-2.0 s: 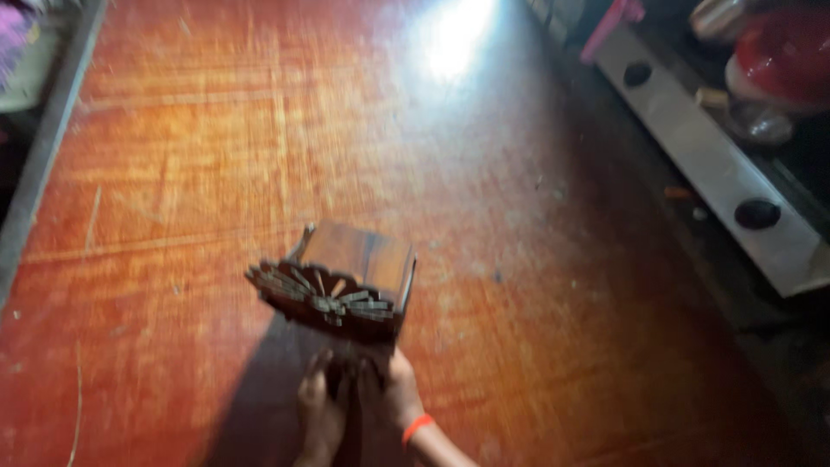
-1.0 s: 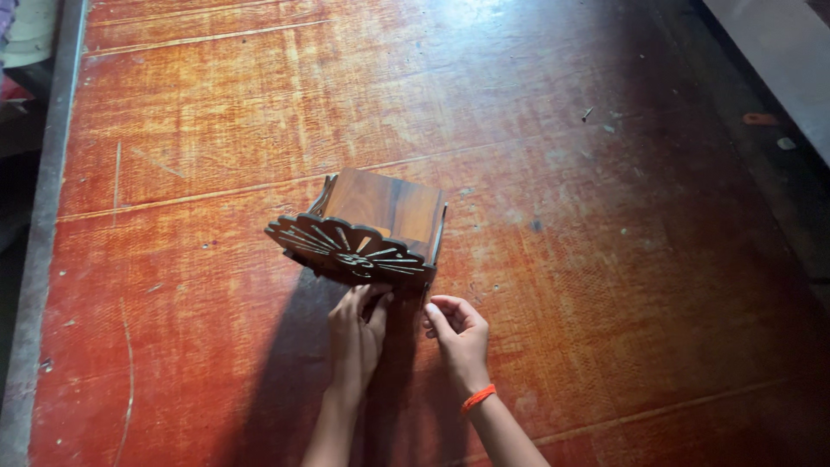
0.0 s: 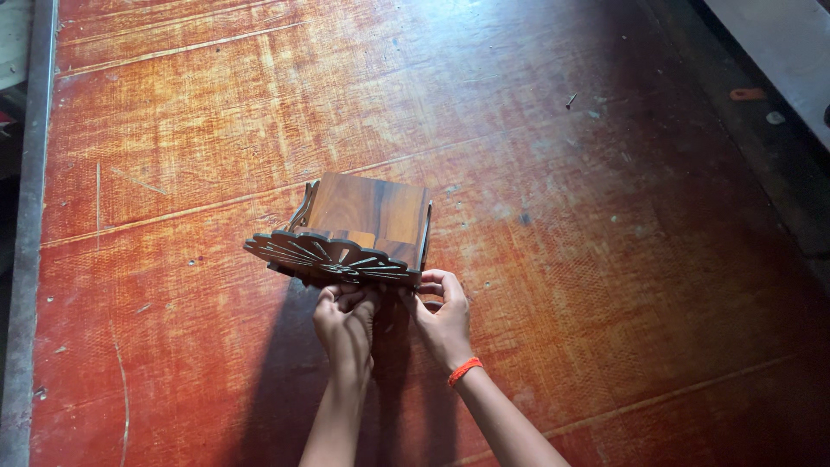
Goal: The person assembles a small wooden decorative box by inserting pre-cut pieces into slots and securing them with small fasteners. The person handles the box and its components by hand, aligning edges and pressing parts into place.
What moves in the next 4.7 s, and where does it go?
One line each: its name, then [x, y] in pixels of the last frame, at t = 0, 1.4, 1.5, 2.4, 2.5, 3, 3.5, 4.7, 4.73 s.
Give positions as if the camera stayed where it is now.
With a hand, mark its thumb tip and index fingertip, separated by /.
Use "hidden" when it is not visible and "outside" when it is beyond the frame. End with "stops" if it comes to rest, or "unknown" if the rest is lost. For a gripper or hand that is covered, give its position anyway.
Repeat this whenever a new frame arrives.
wooden shrine box with Om cutout: [348, 240] [352, 239] [351, 239] [354, 225] [355, 215] [366, 174] [383, 143] [384, 120] [384, 120]
left hand: [372, 297]/[357, 285] [382, 291]/[361, 286] [381, 289]/[361, 287] [396, 268]/[380, 266] [401, 260]/[390, 257] [413, 230]/[405, 217] [429, 200]/[428, 180] [426, 157]/[431, 149] [426, 157]/[431, 149]
right hand: [404, 289]/[419, 278] [400, 286]/[423, 277] [400, 286]/[423, 277] [416, 262]/[432, 251] [420, 253]/[435, 245] [443, 216]/[444, 223] [460, 188]/[467, 201] [450, 158]/[445, 147] [450, 157]/[445, 148]

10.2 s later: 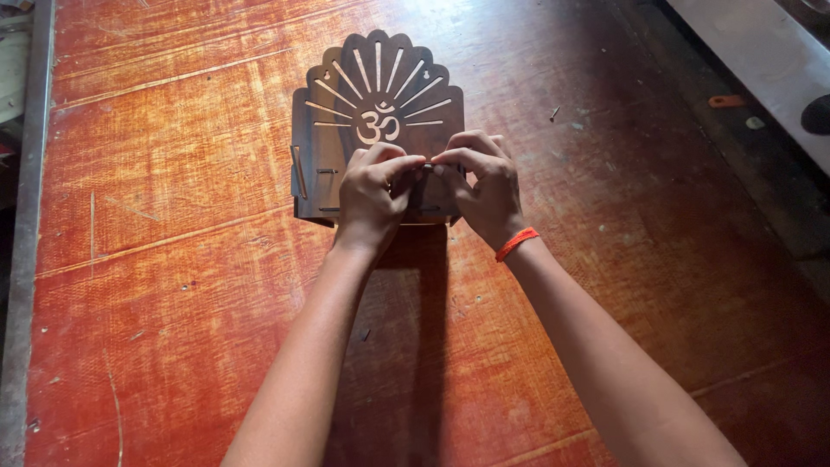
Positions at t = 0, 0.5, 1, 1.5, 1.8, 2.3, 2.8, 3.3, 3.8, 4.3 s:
wooden shrine box with Om cutout: [377, 134] [377, 133] [377, 135] [377, 134] [377, 134] [377, 135] [376, 138] [374, 200] [388, 230] [388, 230]
left hand: [417, 175]/[420, 160] [420, 167]/[419, 161] [413, 174]/[421, 154] [416, 176]/[421, 168] [415, 169]/[422, 166] [414, 174]/[421, 164] [407, 185]/[414, 168] [418, 251]/[407, 231] [413, 285]/[401, 275] [400, 283]/[401, 269]
right hand: [441, 168]/[439, 161] [444, 169]/[433, 160] [436, 176]/[433, 162] [438, 175]/[435, 164] [440, 175]/[434, 162] [436, 176]/[433, 165] [438, 186]/[453, 140] [453, 236]/[469, 200] [450, 266]/[453, 247] [452, 269]/[454, 249]

